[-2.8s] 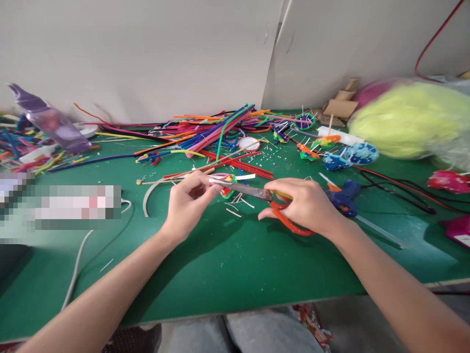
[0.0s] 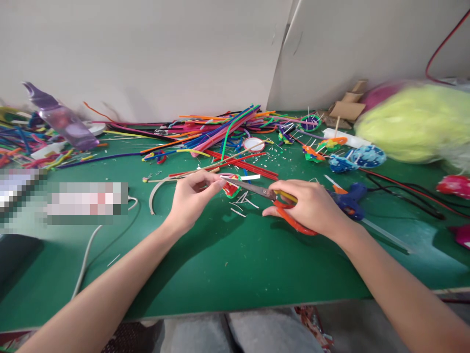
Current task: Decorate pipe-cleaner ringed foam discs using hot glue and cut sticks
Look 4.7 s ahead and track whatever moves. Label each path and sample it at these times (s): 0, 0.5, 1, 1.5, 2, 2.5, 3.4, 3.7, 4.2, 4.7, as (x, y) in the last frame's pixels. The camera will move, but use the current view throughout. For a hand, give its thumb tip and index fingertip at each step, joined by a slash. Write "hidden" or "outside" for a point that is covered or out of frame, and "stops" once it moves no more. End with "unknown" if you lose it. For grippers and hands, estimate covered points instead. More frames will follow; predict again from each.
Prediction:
scissors with red and yellow handles: (273, 196) (271, 197) (270, 199) (272, 196) (279, 181) (291, 222) (284, 224) stops
red disc with green pipe-cleaner rim: (232, 187) (232, 187) (232, 187) (232, 187) (232, 187) (229, 183) (229, 174) (237, 178) stops
left hand: (226, 181)/(223, 185) (228, 183)/(223, 188) (229, 185)/(223, 192) (232, 187)/(227, 193) (231, 194)/(229, 198) (234, 203)/(232, 165) (220, 177)/(230, 172) (235, 191)/(236, 173) (236, 191)/(231, 173) (233, 184)/(235, 174)
right hand: (262, 211)/(270, 197) (260, 217)/(267, 197) (257, 218)/(267, 201) (260, 214)/(268, 196) (267, 193)/(275, 180) (294, 239)/(293, 227) (312, 166)/(305, 174) (286, 185)/(284, 186) (267, 177)/(270, 185) (269, 200)/(266, 195)

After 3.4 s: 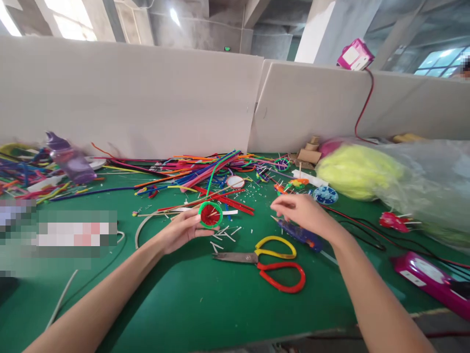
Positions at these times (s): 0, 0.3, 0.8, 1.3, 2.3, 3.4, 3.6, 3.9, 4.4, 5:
scissors with red and yellow handles: (258, 259) (258, 259) (258, 259) (258, 259) (258, 259) (258, 259) (258, 259) (244, 282) (240, 282) (240, 282)
red disc with green pipe-cleaner rim: (211, 215) (217, 218) (214, 216) (216, 218) (219, 223) (216, 220) (211, 214) (204, 206) (212, 217) (218, 223)
blue hot glue gun: (303, 234) (303, 234) (303, 234) (303, 234) (303, 234) (303, 234) (303, 234) (303, 234) (305, 233) (293, 190)
left hand: (202, 218)/(212, 212) (214, 229)/(217, 213) (215, 229)/(214, 212) (212, 224)/(216, 214) (214, 227)/(222, 216) (208, 215)/(211, 212) (203, 209)/(207, 207) (195, 202)/(199, 204) (204, 211)/(208, 211) (210, 221)/(214, 216)
right hand: (276, 209)/(273, 214) (254, 225)/(255, 225) (238, 219)/(241, 225) (241, 238)/(240, 233) (232, 221)/(222, 217) (316, 236)/(304, 231) (287, 271)/(278, 251) (273, 284)/(254, 273) (326, 230)/(301, 223) (296, 205)/(282, 197)

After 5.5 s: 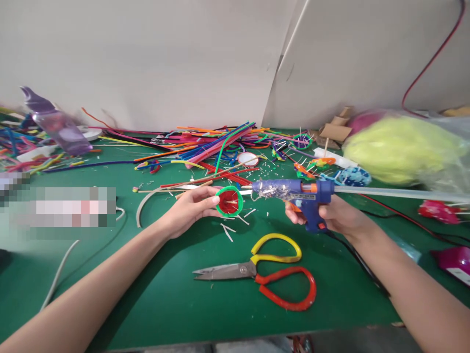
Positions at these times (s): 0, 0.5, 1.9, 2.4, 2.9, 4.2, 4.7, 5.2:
blue hot glue gun: (297, 194) (297, 196) (300, 209) (309, 211) stops
left hand: (222, 199)/(225, 197) (221, 199)/(225, 196) (219, 193)/(221, 192) (218, 191)/(219, 191) (219, 193)/(221, 191) (229, 205)/(228, 201) (231, 207)/(230, 202) (230, 209)/(229, 205)
right hand: (321, 210)/(287, 211) (316, 216)/(292, 212) (312, 215)/(301, 204) (251, 219)/(250, 221) (249, 211)/(248, 215) (251, 199)/(255, 202) (250, 203)/(253, 205) (250, 204)/(254, 207)

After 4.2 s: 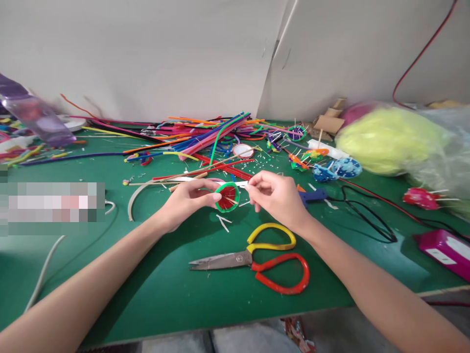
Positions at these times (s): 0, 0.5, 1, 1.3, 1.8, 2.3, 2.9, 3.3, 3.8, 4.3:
right hand: (246, 189)/(250, 192) (245, 194)/(248, 196) (245, 194)/(248, 197) (245, 195)/(247, 197) (244, 196)/(246, 201) (244, 197)/(245, 204) (244, 194)/(246, 200) (245, 187)/(242, 187) (246, 186)/(249, 191) (255, 182)/(252, 180)

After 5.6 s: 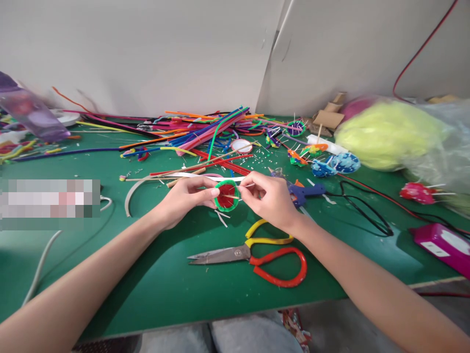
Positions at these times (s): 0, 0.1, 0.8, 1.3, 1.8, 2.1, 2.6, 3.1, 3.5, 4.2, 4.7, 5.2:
red disc with green pipe-cleaner rim: (227, 196) (227, 196) (227, 197) (227, 198) (225, 191) (226, 194) (228, 198) (229, 198) (228, 199) (226, 191) (222, 184) (221, 184)
blue hot glue gun: (299, 193) (299, 193) (299, 193) (299, 193) (299, 193) (299, 193) (299, 193) (299, 193) (299, 193) (299, 193) (299, 193) (304, 165)
short white stick piece: (238, 185) (238, 185) (238, 186) (238, 187) (238, 179) (240, 183) (238, 188) (238, 189) (238, 189) (238, 177) (227, 163) (224, 162)
left hand: (222, 191)/(222, 192) (222, 191)/(222, 192) (223, 193)/(223, 192) (224, 193)/(224, 192) (218, 183)/(220, 189) (220, 186)/(223, 190) (222, 191)/(224, 192) (224, 192)/(224, 194) (224, 192)/(224, 193) (219, 185)/(219, 188) (213, 187)/(214, 181) (214, 193)/(218, 179)
right hand: (243, 190)/(243, 194) (243, 190)/(243, 195) (242, 191)/(244, 194) (242, 190)/(245, 194) (247, 177)/(251, 190) (245, 180)/(253, 193) (242, 189)/(245, 195) (243, 189)/(246, 196) (242, 190)/(246, 196) (256, 170)/(253, 182) (310, 177)/(297, 175) (309, 181)/(297, 169)

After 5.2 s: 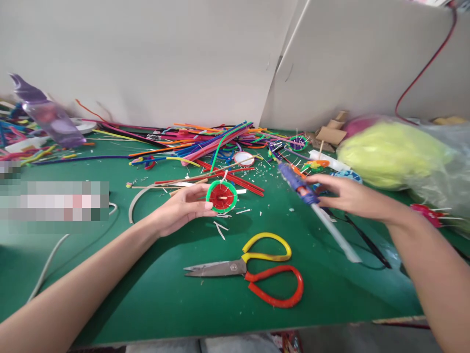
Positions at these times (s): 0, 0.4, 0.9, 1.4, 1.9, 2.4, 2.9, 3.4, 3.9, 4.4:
red disc with green pipe-cleaner rim: (222, 197) (224, 198) (225, 201) (225, 199) (225, 199) (224, 198) (221, 191) (212, 181) (214, 184) (222, 196)
blue hot glue gun: (300, 185) (287, 188) (284, 199) (282, 201) (282, 201) (298, 187) (294, 207) (283, 213) stops
short white stick piece: (225, 176) (228, 177) (231, 180) (230, 179) (230, 178) (229, 178) (224, 171) (213, 160) (214, 162) (227, 176)
left hand: (214, 205)/(220, 192) (218, 212)/(223, 194) (220, 213)/(225, 195) (219, 211)/(224, 195) (220, 211)/(224, 195) (219, 209)/(223, 195) (216, 201)/(219, 188) (208, 190)/(209, 183) (210, 194)/(213, 185) (217, 202)/(218, 193)
right hand: (309, 198)/(298, 185) (309, 199)/(280, 205) (304, 210)/(280, 210) (301, 211)/(277, 206) (298, 212)/(276, 205) (307, 197)/(291, 193) (304, 210)/(294, 200) (229, 219)/(224, 220) (226, 223)/(226, 228) (242, 206)/(243, 210)

